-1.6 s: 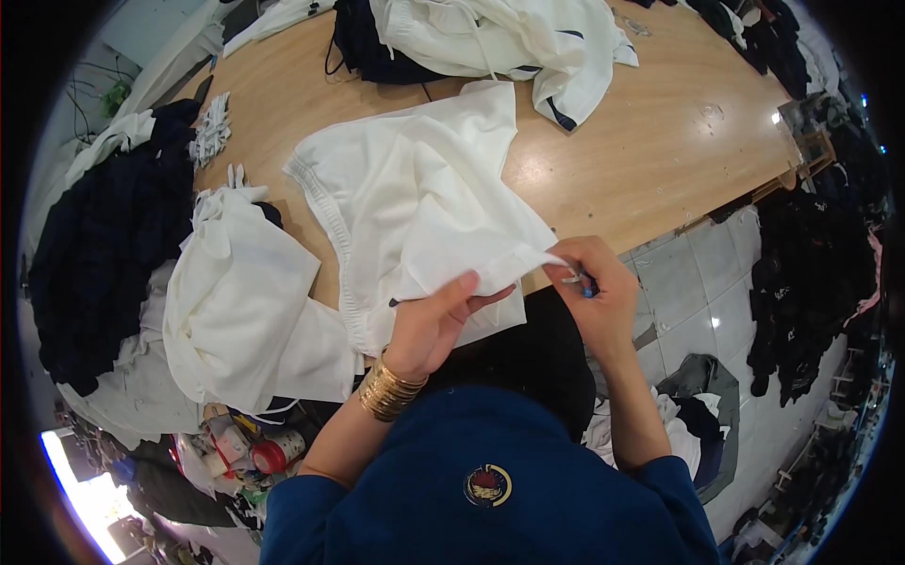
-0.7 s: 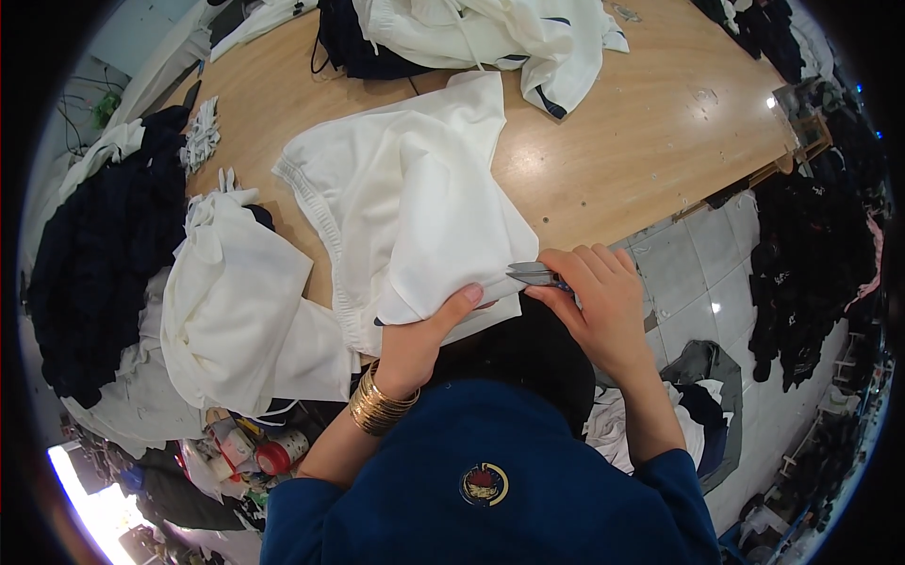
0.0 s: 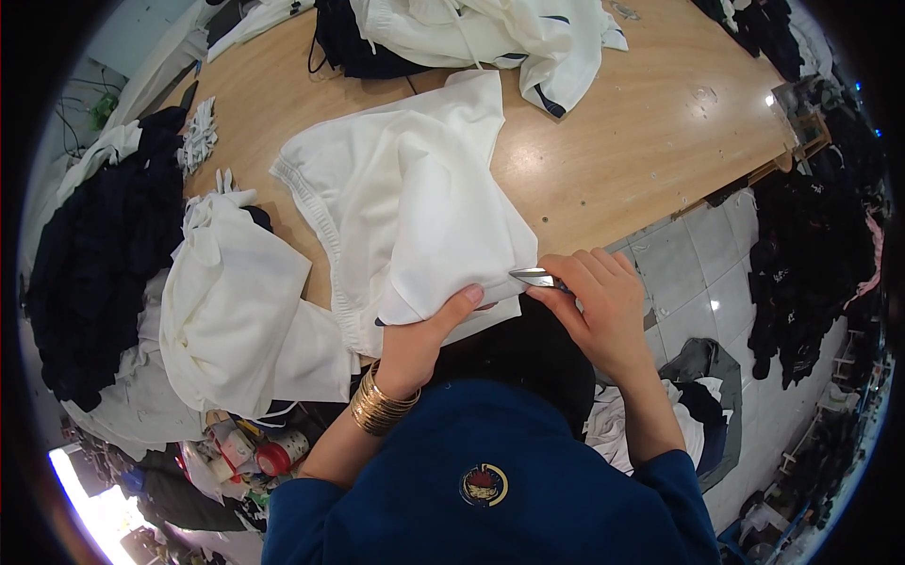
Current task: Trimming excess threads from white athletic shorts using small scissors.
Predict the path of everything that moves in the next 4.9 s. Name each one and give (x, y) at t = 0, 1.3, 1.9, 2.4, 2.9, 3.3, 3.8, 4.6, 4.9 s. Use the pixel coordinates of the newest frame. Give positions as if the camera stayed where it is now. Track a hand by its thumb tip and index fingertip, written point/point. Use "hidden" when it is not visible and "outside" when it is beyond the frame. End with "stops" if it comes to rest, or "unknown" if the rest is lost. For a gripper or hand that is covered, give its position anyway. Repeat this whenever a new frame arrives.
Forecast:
white athletic shorts with navy trim: (407, 209) (403, 209) (389, 208) (392, 217) (391, 216) (392, 214) (388, 212) (381, 215) (377, 218)
small blue-handled scissors: (543, 280) (587, 304) (560, 248) (529, 308) (549, 246) (529, 291) (529, 283) (503, 289) (495, 286)
left hand: (474, 290)/(460, 247) (428, 277)/(436, 253) (433, 270)/(424, 234) (425, 247)/(457, 252) (431, 255)/(464, 266) (444, 262)/(472, 272) (477, 281)/(478, 265) (398, 272)/(407, 269) (388, 285)/(401, 280)
right hand: (534, 293)/(549, 270) (572, 312)/(573, 297) (520, 245)/(523, 239) (489, 276)/(482, 242) (503, 246)/(502, 238) (495, 267)/(496, 250) (515, 273)/(508, 254) (477, 300)/(498, 272) (470, 297)/(491, 271)

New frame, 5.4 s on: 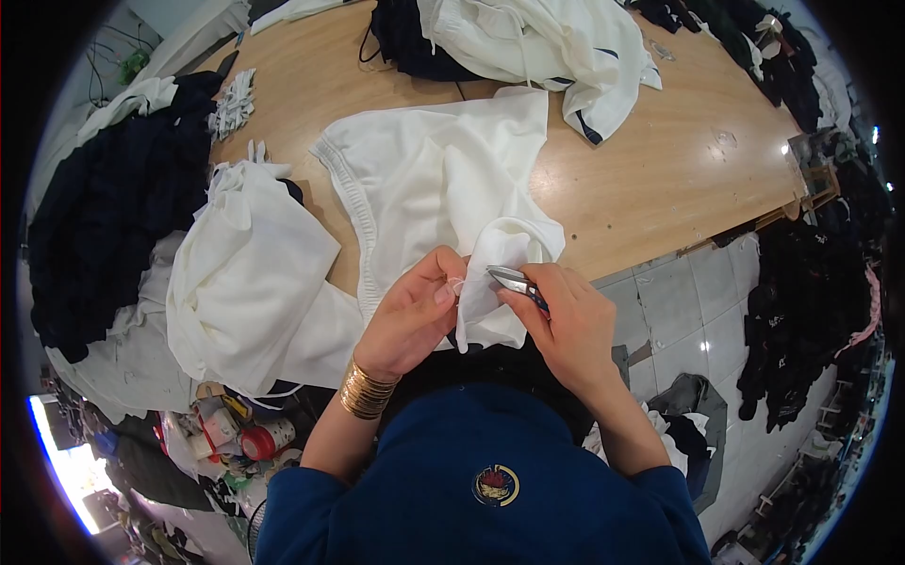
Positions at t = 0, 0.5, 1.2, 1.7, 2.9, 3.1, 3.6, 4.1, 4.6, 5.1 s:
white athletic shorts with navy trim: (441, 205) (445, 208) (448, 227) (457, 237) (460, 238) (454, 234) (461, 253) (444, 260) (441, 260) (451, 257)
small blue-handled scissors: (520, 284) (541, 282) (592, 249) (577, 312) (669, 263) (612, 262) (674, 291) (566, 207) (579, 336) (559, 266)
left hand: (450, 283)/(455, 285) (462, 300)/(462, 297) (375, 205)/(365, 171) (400, 156)/(424, 136) (434, 195)/(446, 175) (482, 115)/(477, 99) (409, 282)/(417, 273) (396, 216)/(392, 204) (438, 325)/(426, 333) (447, 258)/(443, 250)
right hand: (506, 294)/(524, 280) (525, 283)/(546, 267) (574, 242)/(586, 230) (547, 328)/(557, 310) (632, 259)/(632, 255) (598, 258)/(599, 247) (658, 279)/(652, 283) (532, 203)/(537, 196) (563, 349)/(563, 322) (546, 268)/(562, 246)

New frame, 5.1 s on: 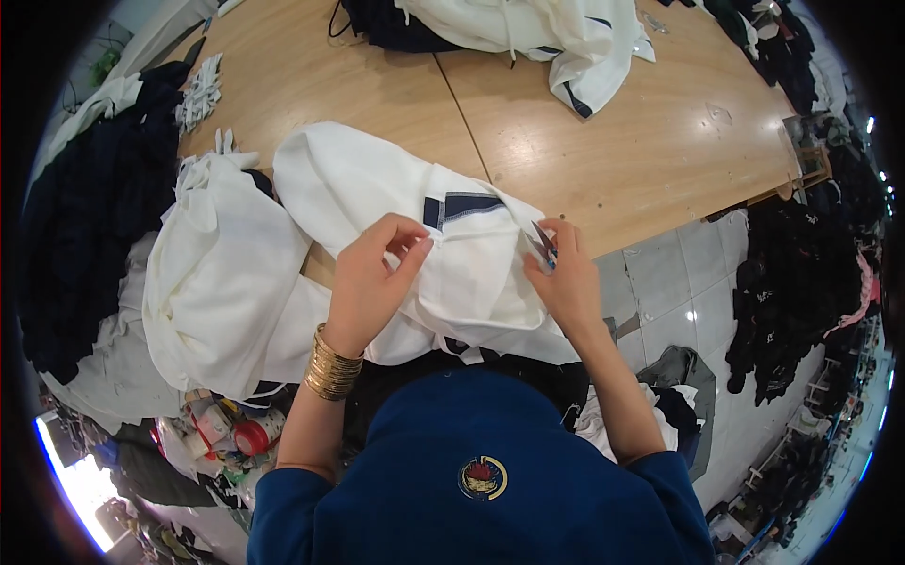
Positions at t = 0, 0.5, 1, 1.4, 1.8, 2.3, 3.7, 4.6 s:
white athletic shorts with navy trim: (427, 243) (444, 260) (493, 266) (441, 239) (442, 233) stops
small blue-handled scissors: (544, 247) (604, 254) (712, 254) (602, 236) (616, 258) (599, 262) (566, 287) (576, 306)
left hand: (423, 247)/(418, 238) (528, 230)/(525, 229) (500, 231)/(472, 220) (477, 262)/(476, 260) (497, 264)/(505, 264) (501, 274)/(505, 269) (517, 271)/(519, 278) (520, 268)/(538, 230)
right hand: (530, 250)/(547, 226) (570, 263)/(558, 255) (651, 255)/(641, 236) (573, 239)/(567, 243) (578, 246)/(586, 237) (569, 264)/(565, 268) (548, 301)/(570, 279) (536, 296)/(557, 275)

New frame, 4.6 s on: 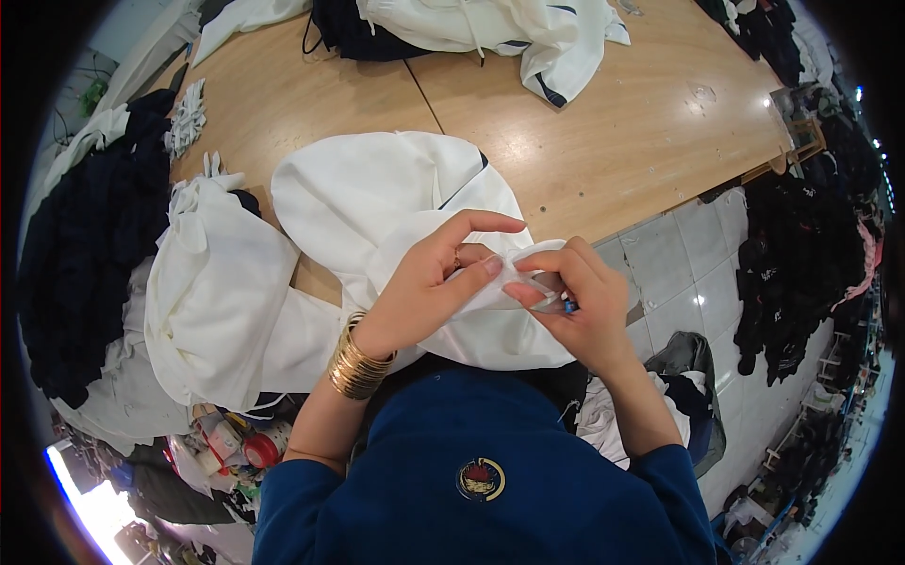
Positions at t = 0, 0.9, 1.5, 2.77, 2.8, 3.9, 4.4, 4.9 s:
small blue-handled scissors: (557, 298) (557, 286) (558, 278) (546, 286) (546, 286) (599, 233) (587, 283) (563, 279)
left hand: (495, 264)/(512, 224) (512, 279)/(510, 255) (499, 261)/(496, 259) (509, 273)/(506, 273) (509, 272)/(506, 272) (546, 286)/(541, 259) (522, 251)/(520, 265) (523, 252)/(522, 270)
right hand: (515, 291)/(533, 268) (525, 283)/(532, 258) (551, 297)/(564, 266) (534, 300)/(562, 279) (534, 299)/(562, 279) (567, 241)/(569, 236) (554, 282)/(579, 244) (537, 295)/(566, 265)

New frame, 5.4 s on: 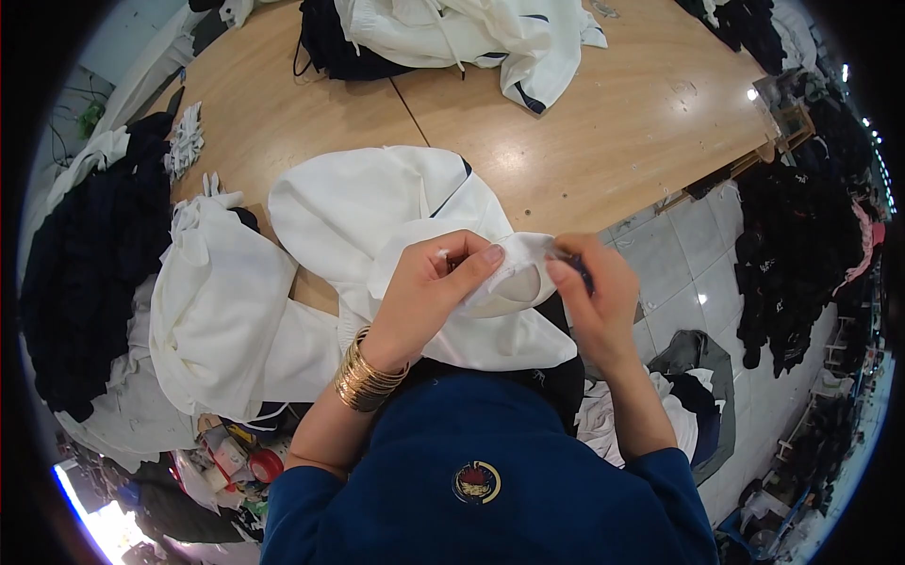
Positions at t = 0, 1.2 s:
white athletic shorts with navy trim: (419, 249) (394, 254)
small blue-handled scissors: (570, 263) (557, 302)
left hand: (498, 252)/(501, 270) (434, 261)/(452, 238)
right hand: (533, 274)/(554, 250) (507, 284)/(506, 267)

